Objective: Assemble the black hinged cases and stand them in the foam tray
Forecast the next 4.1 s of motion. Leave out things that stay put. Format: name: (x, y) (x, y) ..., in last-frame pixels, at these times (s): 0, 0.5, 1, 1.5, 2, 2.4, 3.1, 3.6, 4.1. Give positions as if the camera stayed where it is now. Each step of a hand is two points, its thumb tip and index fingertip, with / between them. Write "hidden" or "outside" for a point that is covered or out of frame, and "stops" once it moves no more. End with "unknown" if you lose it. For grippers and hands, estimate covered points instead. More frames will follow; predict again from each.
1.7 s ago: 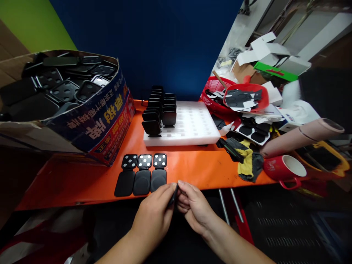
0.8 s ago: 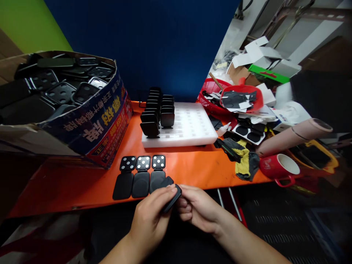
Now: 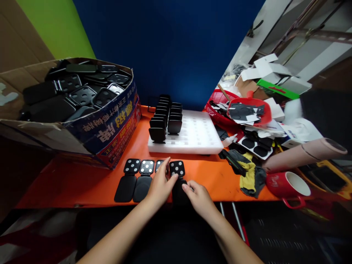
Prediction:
black hinged case: hidden hidden hidden hidden (157, 187) (175, 203) (171, 194) (170, 193) (169, 191)
small silver magnet stick: (190, 187) (189, 177) (189, 169) (185, 175) (187, 178) (189, 181) (181, 184) (176, 191) (173, 189)
left hand: (176, 175)/(173, 161) (171, 199)/(181, 181) (155, 188)/(169, 174) (109, 109)/(101, 97) (138, 159)/(137, 155) (182, 204)/(179, 194) (176, 212)/(175, 186) (174, 209)/(179, 198) (173, 204)/(177, 193)
right hand: (184, 184)/(186, 194) (180, 179)/(183, 187) (185, 169)/(182, 166) (182, 174)/(179, 173) (183, 177)/(175, 177) (180, 179)/(180, 183) (182, 187)/(178, 188) (169, 198)/(175, 197) (168, 196)/(173, 194)

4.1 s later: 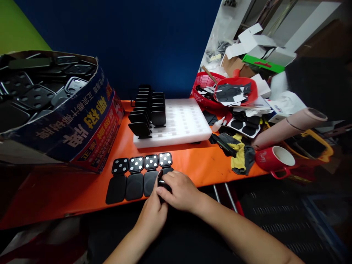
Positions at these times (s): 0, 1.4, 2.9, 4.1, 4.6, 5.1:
black hinged case: (161, 185) (162, 184) (166, 196) (165, 190) (170, 195) (157, 183)
left hand: (166, 197)/(170, 185) (166, 194)/(170, 181) (166, 207)/(166, 178) (161, 199)/(168, 180) (165, 199)/(174, 184) (160, 185)/(162, 176)
right hand: (158, 190)/(164, 187) (157, 191)/(164, 187) (166, 186)/(169, 190) (172, 179)/(172, 193) (174, 180)/(176, 192) (170, 178)/(168, 192)

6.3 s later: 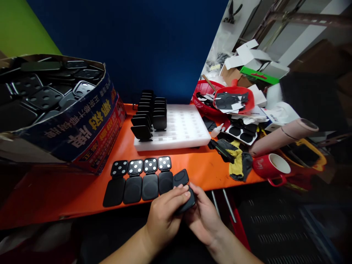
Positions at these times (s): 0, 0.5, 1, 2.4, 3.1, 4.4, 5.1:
black hinged case: (184, 191) (179, 182) (180, 174) stops
black hinged case: hidden hidden hidden (163, 200) (163, 188) (165, 184) (161, 193)
small silver magnet stick: hidden (193, 184) hidden (181, 183) (170, 183) (166, 192) (177, 180)
left hand: (179, 206)/(191, 197) (177, 166)/(172, 157) (181, 196)/(185, 177) (164, 208)/(169, 192) (169, 198)/(167, 180) (170, 197)/(164, 175) (163, 186)/(167, 181)
right hand: (189, 183)/(181, 185) (188, 181)/(187, 185) (185, 170)/(186, 173) (171, 180)/(167, 182) (171, 186)/(170, 188) (163, 195)/(167, 196) (177, 181)/(172, 184)

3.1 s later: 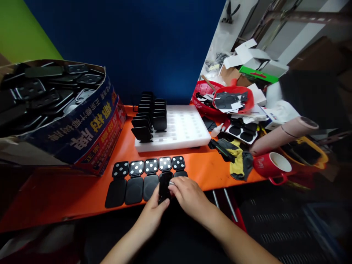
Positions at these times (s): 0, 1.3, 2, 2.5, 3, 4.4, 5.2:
black hinged case: (164, 188) (166, 184) (162, 193) (175, 199) (167, 200) (168, 194) (190, 198)
small silver magnet stick: (172, 183) (167, 192) (178, 180) (177, 183) (177, 185) (175, 194) hidden
left hand: (170, 198)/(168, 180) (171, 197)/(165, 175) (164, 186)/(168, 181) (167, 210)/(178, 189) (171, 193)/(173, 185) (170, 196)/(174, 189) (186, 210)/(202, 198)
right hand: (173, 186)/(171, 188) (164, 195)/(168, 196) (178, 181)/(173, 184) (178, 182)/(175, 197) (178, 184)/(174, 191) (175, 190)/(174, 205) (197, 185)/(187, 192)

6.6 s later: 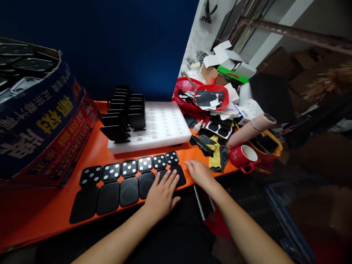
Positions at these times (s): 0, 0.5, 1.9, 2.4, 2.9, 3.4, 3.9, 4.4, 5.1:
black hinged case: hidden hidden hidden outside hidden (149, 206) (141, 209) (141, 206) (156, 221)
small silver magnet stick: (205, 197) (221, 216) (206, 194) (189, 194) (165, 195) (171, 172) (163, 177) (162, 181) (164, 182)
left hand: (179, 195)/(180, 175) (177, 192)/(181, 175) (175, 196)/(181, 178) outside unknown
right hand: (186, 163)/(185, 167) (220, 210)/(218, 209) (206, 193)/(202, 188) unknown

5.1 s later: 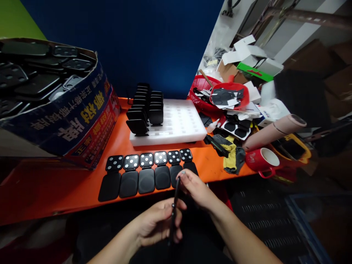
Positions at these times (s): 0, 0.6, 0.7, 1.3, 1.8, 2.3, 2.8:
black hinged case: (174, 209) (166, 188) (166, 189) (166, 186) (169, 187) (172, 192) (170, 191)
small silver magnet stick: (181, 175) (170, 185) (169, 185) (168, 187) (171, 196) (175, 183) hidden
left hand: (173, 204)/(186, 205) (167, 200)/(169, 176) (167, 200)/(167, 174) (170, 198)/(170, 173) (173, 200)/(173, 177) (169, 205)/(172, 177) (173, 194)/(169, 173)
right hand: (181, 174)/(182, 183) (172, 186)/(173, 189) (169, 191)/(172, 190) (169, 190)/(170, 193) (168, 197)/(171, 201) (177, 186)/(176, 191) (179, 179)/(175, 189)

